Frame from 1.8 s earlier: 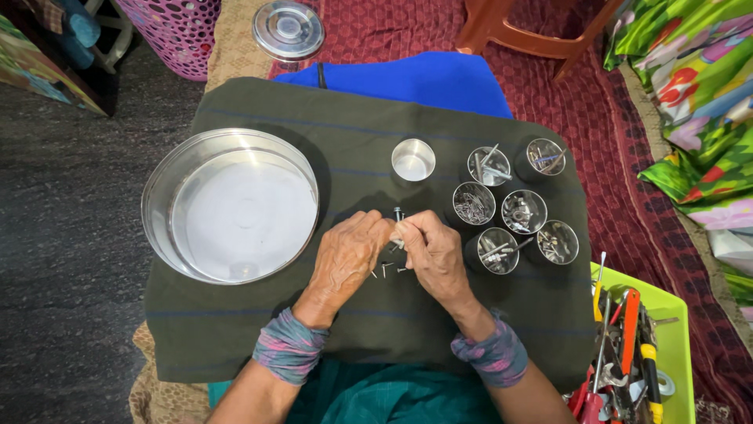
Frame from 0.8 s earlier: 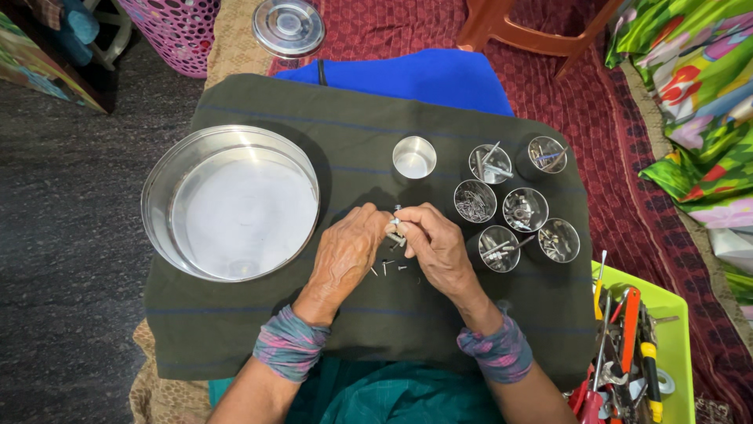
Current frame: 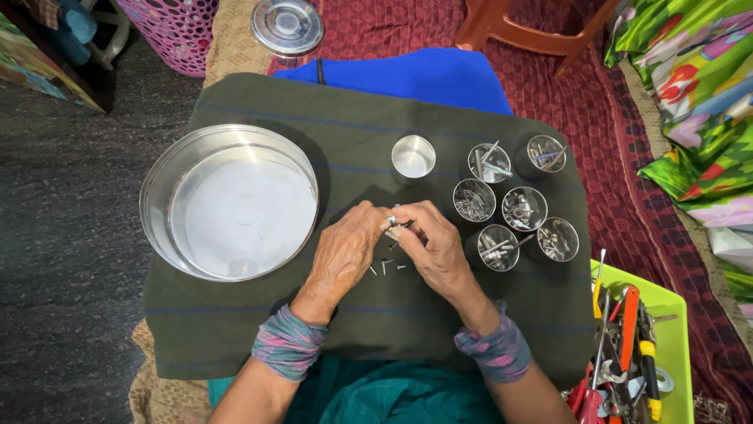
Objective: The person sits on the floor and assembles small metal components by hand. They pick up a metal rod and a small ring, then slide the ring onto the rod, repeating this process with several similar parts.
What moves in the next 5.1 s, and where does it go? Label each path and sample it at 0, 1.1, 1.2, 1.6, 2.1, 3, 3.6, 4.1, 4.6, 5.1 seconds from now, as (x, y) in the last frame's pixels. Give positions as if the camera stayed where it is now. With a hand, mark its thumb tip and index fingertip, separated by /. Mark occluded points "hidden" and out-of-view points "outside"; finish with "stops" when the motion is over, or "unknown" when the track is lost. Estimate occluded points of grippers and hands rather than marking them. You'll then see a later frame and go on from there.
left hand: (383, 225)/(387, 217) (388, 233)/(390, 224) (387, 234)/(391, 226) (383, 228)/(385, 223) (385, 230)/(387, 222) (392, 228)/(391, 217) (391, 225)/(384, 215) (392, 227)/(393, 212) (393, 230)/(391, 217) (397, 236)/(399, 216)
right hand: (397, 231)/(395, 214) (408, 218)/(409, 229) (409, 218)/(412, 235) (423, 209)/(409, 220) (402, 224)/(400, 220) (405, 220)/(393, 237) (401, 232)/(397, 216) (401, 227)/(397, 219) (404, 221)/(404, 225) (414, 214)/(404, 234)

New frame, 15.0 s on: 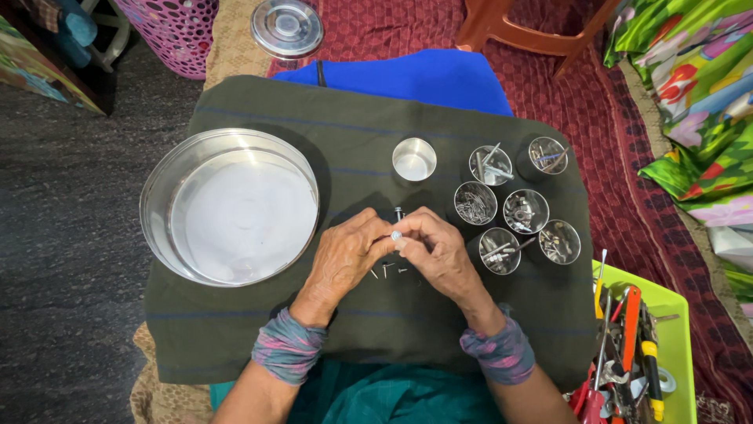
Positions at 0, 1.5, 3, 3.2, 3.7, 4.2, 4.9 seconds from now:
thick flanged metal sleeve bolt: hidden (391, 241) (391, 241) (391, 241) (395, 242) (401, 235) (373, 207)
left hand: (399, 242)/(390, 233) (383, 234)/(388, 228) (371, 244)/(381, 220) (364, 234)/(379, 211) (367, 226)/(379, 208) (393, 237)/(400, 221) (364, 207)/(368, 206)
right hand: (400, 243)/(396, 233) (405, 221)/(409, 236) (481, 237)/(474, 233) (424, 243)/(426, 238) (399, 248)/(409, 238) (404, 243)/(403, 228) (384, 276)/(370, 274)

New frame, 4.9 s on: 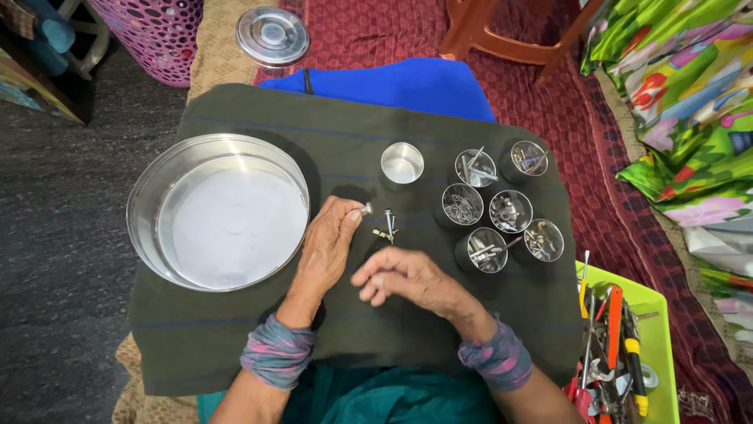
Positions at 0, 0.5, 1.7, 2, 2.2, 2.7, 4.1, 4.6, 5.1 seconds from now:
thick flanged metal sleeve bolt: (365, 210) (368, 212) (392, 233) (393, 233) (393, 235) (394, 235) (395, 237) (390, 231) (391, 232)
left hand: (356, 210)/(359, 209) (358, 214)/(365, 215) (388, 236)/(387, 225) (391, 241)/(386, 235) (391, 244)/(384, 239) (393, 243)/(387, 233) (398, 244)/(380, 244) (387, 234)/(382, 232) (385, 236)/(381, 234)
right hand: (376, 277)/(362, 276) (408, 242)/(406, 240) (399, 237)/(391, 230) (401, 234)/(396, 233) (403, 229)/(399, 238) (423, 221)/(403, 242) (406, 228)/(404, 251) (401, 237)/(394, 221) (396, 238)/(391, 229)

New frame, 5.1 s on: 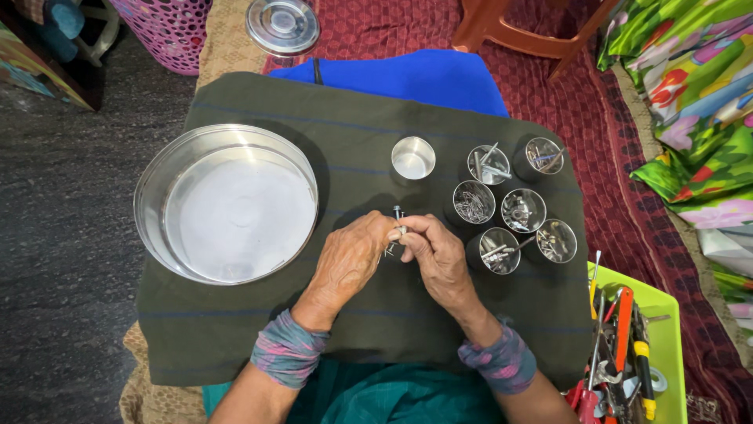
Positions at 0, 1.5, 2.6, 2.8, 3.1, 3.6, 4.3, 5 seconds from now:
left hand: (394, 233)/(389, 231) (406, 245)/(400, 221) (397, 234)/(395, 233) (396, 236)/(401, 223) (397, 231)/(399, 213) (397, 235)/(398, 226) (391, 218)/(393, 220) (394, 235)/(397, 214)
right hand: (404, 235)/(399, 226) (421, 222)/(416, 248) (402, 238)/(402, 213) (407, 236)/(403, 224) (410, 235)/(405, 226) (412, 231)/(405, 240) (417, 227)/(405, 216) (411, 231)/(404, 224)

